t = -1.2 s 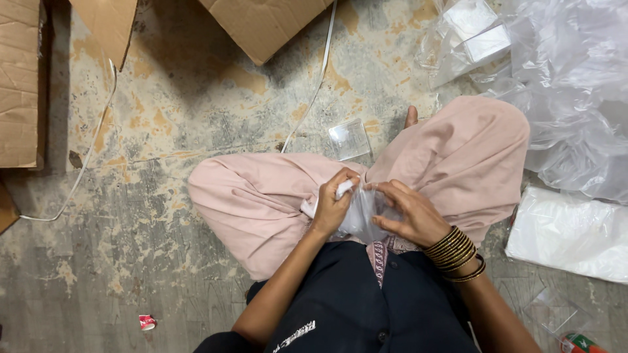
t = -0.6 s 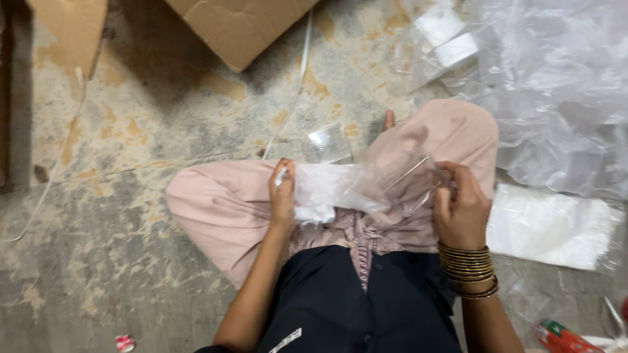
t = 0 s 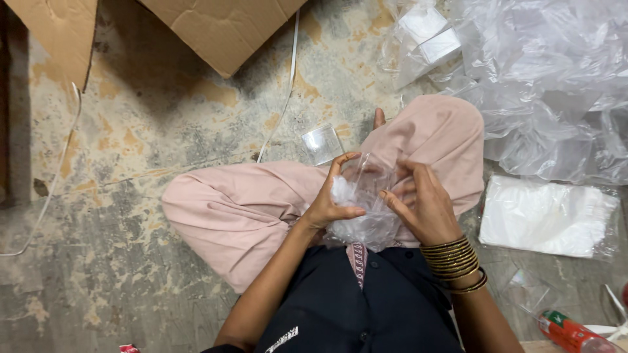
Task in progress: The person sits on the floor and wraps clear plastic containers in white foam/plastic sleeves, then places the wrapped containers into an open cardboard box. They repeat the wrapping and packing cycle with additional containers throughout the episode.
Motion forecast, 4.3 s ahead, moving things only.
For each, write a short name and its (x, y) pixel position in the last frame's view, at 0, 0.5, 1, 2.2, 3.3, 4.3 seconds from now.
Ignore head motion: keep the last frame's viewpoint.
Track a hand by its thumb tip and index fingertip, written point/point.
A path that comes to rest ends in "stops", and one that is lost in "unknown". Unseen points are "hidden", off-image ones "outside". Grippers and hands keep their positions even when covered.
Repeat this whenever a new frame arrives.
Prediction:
clear plastic container: (368, 182) (353, 189) (355, 190) (381, 186) (513, 190) hidden
crumpled translucent plastic sleeve: (361, 222) (343, 216) (347, 221) (359, 220) (345, 205) (334, 212)
clear square plastic lid: hidden (430, 146) (450, 145) stops
left hand: (362, 215)/(358, 153) (337, 207)/(345, 159) (334, 216)/(345, 158) (356, 207)/(371, 161) (343, 186)/(349, 171) (315, 192)/(324, 190)
right hand: (385, 195)/(397, 170) (442, 155)/(436, 141) (480, 156)/(485, 141) (402, 169)/(389, 157) (543, 187)/(549, 180) (511, 279)/(555, 284)

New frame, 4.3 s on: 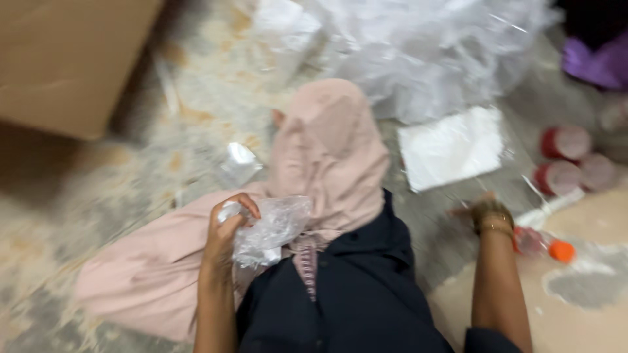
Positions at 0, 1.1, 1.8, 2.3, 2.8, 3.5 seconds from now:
clear plastic container: hidden hidden (241, 196) (241, 195) (233, 162) (221, 168)
crumpled translucent plastic sleeve: (269, 230) (239, 241) (244, 234) (245, 234) (224, 237) (221, 223)
clear square plastic lid: (333, 127) (326, 121) (235, 191) (235, 191) (229, 161) (218, 164)
left hand: (241, 220)/(250, 214) (213, 222)/(234, 182) (244, 216)/(232, 170) (243, 213)/(230, 168) (194, 210)/(198, 187) (190, 226)/(181, 193)
right hand: (456, 209)/(491, 197) (317, 155)/(333, 113) (249, 230)/(221, 171) (249, 225)/(224, 168) (249, 181)/(236, 145) (240, 167)/(245, 178)

